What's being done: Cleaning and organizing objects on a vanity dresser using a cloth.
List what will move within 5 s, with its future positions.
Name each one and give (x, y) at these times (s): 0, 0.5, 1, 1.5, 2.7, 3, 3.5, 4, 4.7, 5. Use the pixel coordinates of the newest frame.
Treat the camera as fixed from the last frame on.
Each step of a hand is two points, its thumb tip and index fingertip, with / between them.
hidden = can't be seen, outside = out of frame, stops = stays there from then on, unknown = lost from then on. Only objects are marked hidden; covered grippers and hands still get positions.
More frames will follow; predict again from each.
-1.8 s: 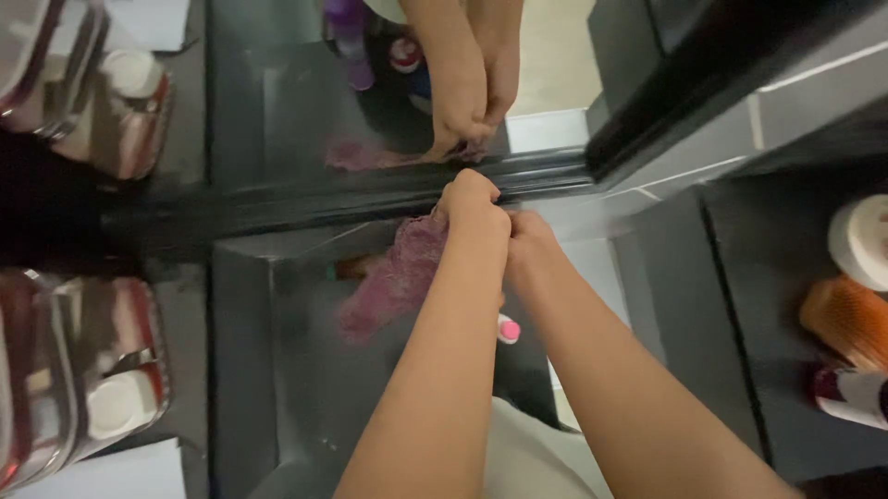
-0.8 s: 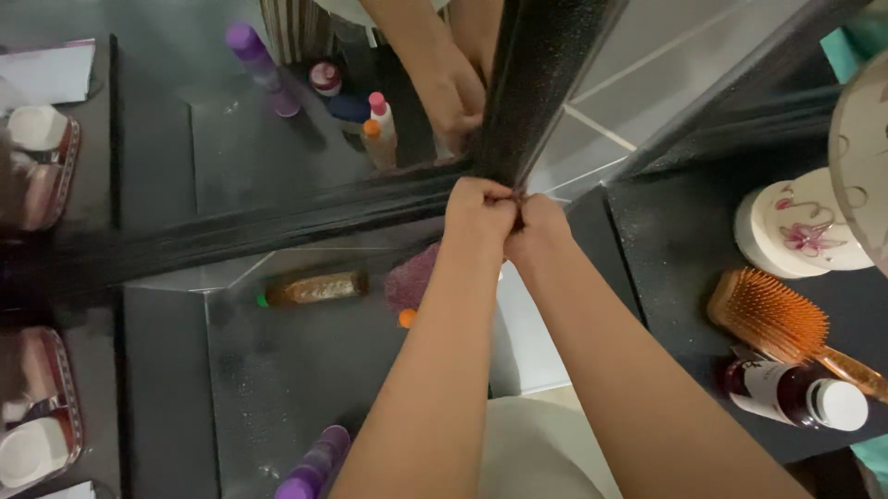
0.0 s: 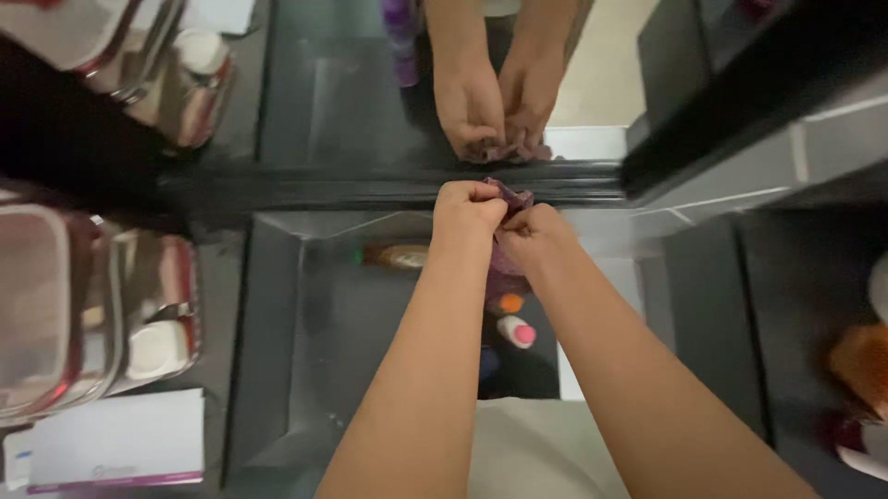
pink-purple cloth: (504, 261) (384, 234) (431, 243) (364, 225) (411, 367) (362, 361) (325, 329) (362, 268) (384, 253) (340, 266)
amber bottle with green cap: (401, 256) (401, 256) (401, 256) (401, 256) (401, 256) (394, 253) (382, 249) (438, 234) (377, 218) (421, 238)
left hand: (495, 203)/(491, 193) (360, 209)/(359, 201) (319, 197)/(316, 196) (303, 213)/(305, 207) (377, 362)/(364, 341) (327, 340)/(325, 338) (291, 308)/(266, 323) (401, 254)/(395, 225) (435, 264)/(437, 235) (381, 260)/(373, 231)
right hand: (508, 212)/(496, 201) (400, 224)/(390, 219) (338, 215)/(336, 203) (375, 226)/(363, 216) (378, 309)/(375, 321) (364, 325)/(357, 310) (396, 258)/(403, 232) (454, 239)/(467, 235) (462, 232)/(466, 234) (462, 236)/(463, 241)

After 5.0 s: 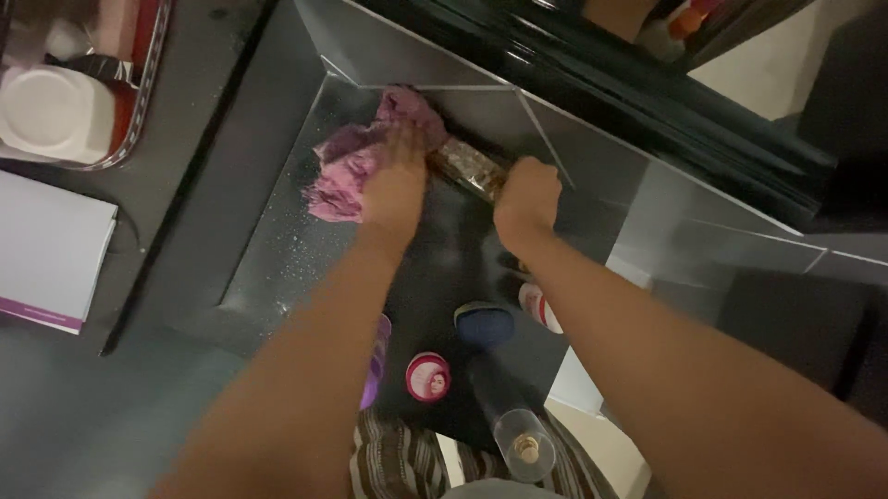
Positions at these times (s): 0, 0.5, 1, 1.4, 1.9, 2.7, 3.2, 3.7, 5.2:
pink-purple cloth: (361, 157) (387, 168) (408, 170) (437, 144) (491, 185) (430, 198) (445, 230) (441, 240) (460, 223)
amber bottle with green cap: (469, 168) (451, 156) (469, 157) (491, 152) (520, 148) (509, 131) (482, 146) (482, 167) (544, 191)
left hand: (412, 172)/(417, 132) (388, 131)/(366, 93) (420, 120)/(407, 99) (445, 123)/(435, 97) (473, 159)/(480, 139) (500, 151)/(493, 154) (430, 177)/(432, 158) (433, 209)/(451, 191) (450, 194)/(460, 175)
right hand: (518, 187)/(517, 192) (507, 189)/(511, 185) (492, 200)/(510, 185) (522, 191)/(529, 184) (503, 199)/(527, 178) (500, 177)/(509, 168) (465, 199)/(483, 160) (486, 202)/(514, 154) (523, 232)/(545, 174)

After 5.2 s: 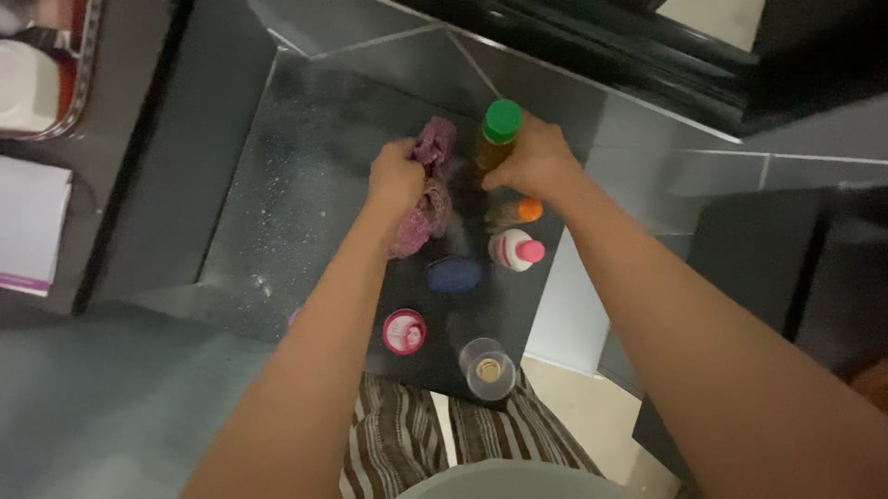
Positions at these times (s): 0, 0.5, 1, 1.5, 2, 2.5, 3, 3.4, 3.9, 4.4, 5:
pink-purple cloth: (429, 191) (429, 186) (416, 186) (349, 153) (420, 157) (424, 143) (391, 148) (389, 146) (439, 155) (510, 170) (545, 191)
amber bottle with green cap: (495, 143) (559, 158) (566, 222) (558, 229) (552, 226) stops
left hand: (415, 163)/(424, 144) (411, 161)/(418, 141) (397, 169)/(393, 159) (327, 138)/(294, 113) (430, 169)/(420, 157) (457, 165)/(467, 143) (422, 170)/(413, 124) (430, 174)/(422, 126) (462, 177)/(472, 136) (499, 186)/(520, 151) (523, 180)/(547, 171)
right hand: (485, 188)/(501, 131) (537, 201)/(549, 159) (544, 257)/(547, 205) (538, 256)/(537, 205) (588, 179)/(579, 156) (510, 165)/(480, 133) (464, 163)/(431, 123) (450, 178)/(431, 122) (511, 178)/(485, 142) (558, 193)/(535, 145) (580, 213)/(570, 164)

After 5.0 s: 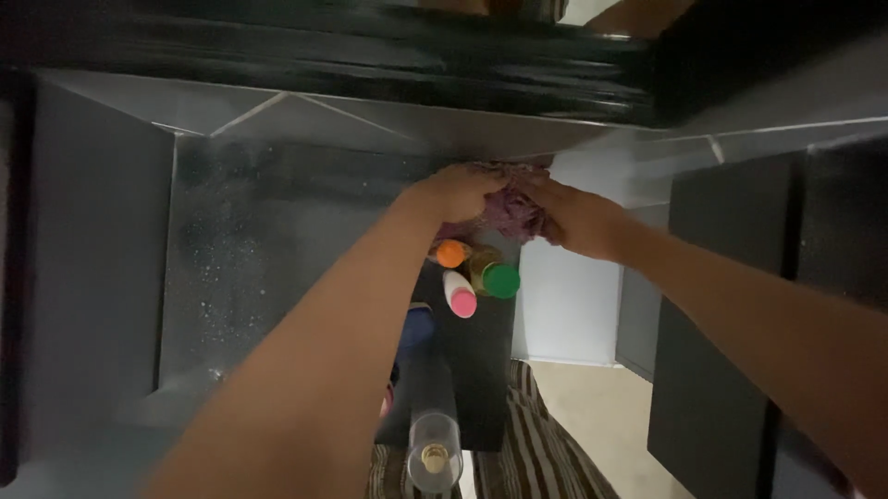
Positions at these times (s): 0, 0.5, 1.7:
pink-purple cloth: (505, 205) (473, 193) (307, 161)
left hand: (480, 197)/(507, 179) (467, 192)/(477, 166) (304, 163)/(303, 127)
right hand: (544, 226)/(523, 175) (512, 216)/(490, 173) (351, 182)/(320, 140)

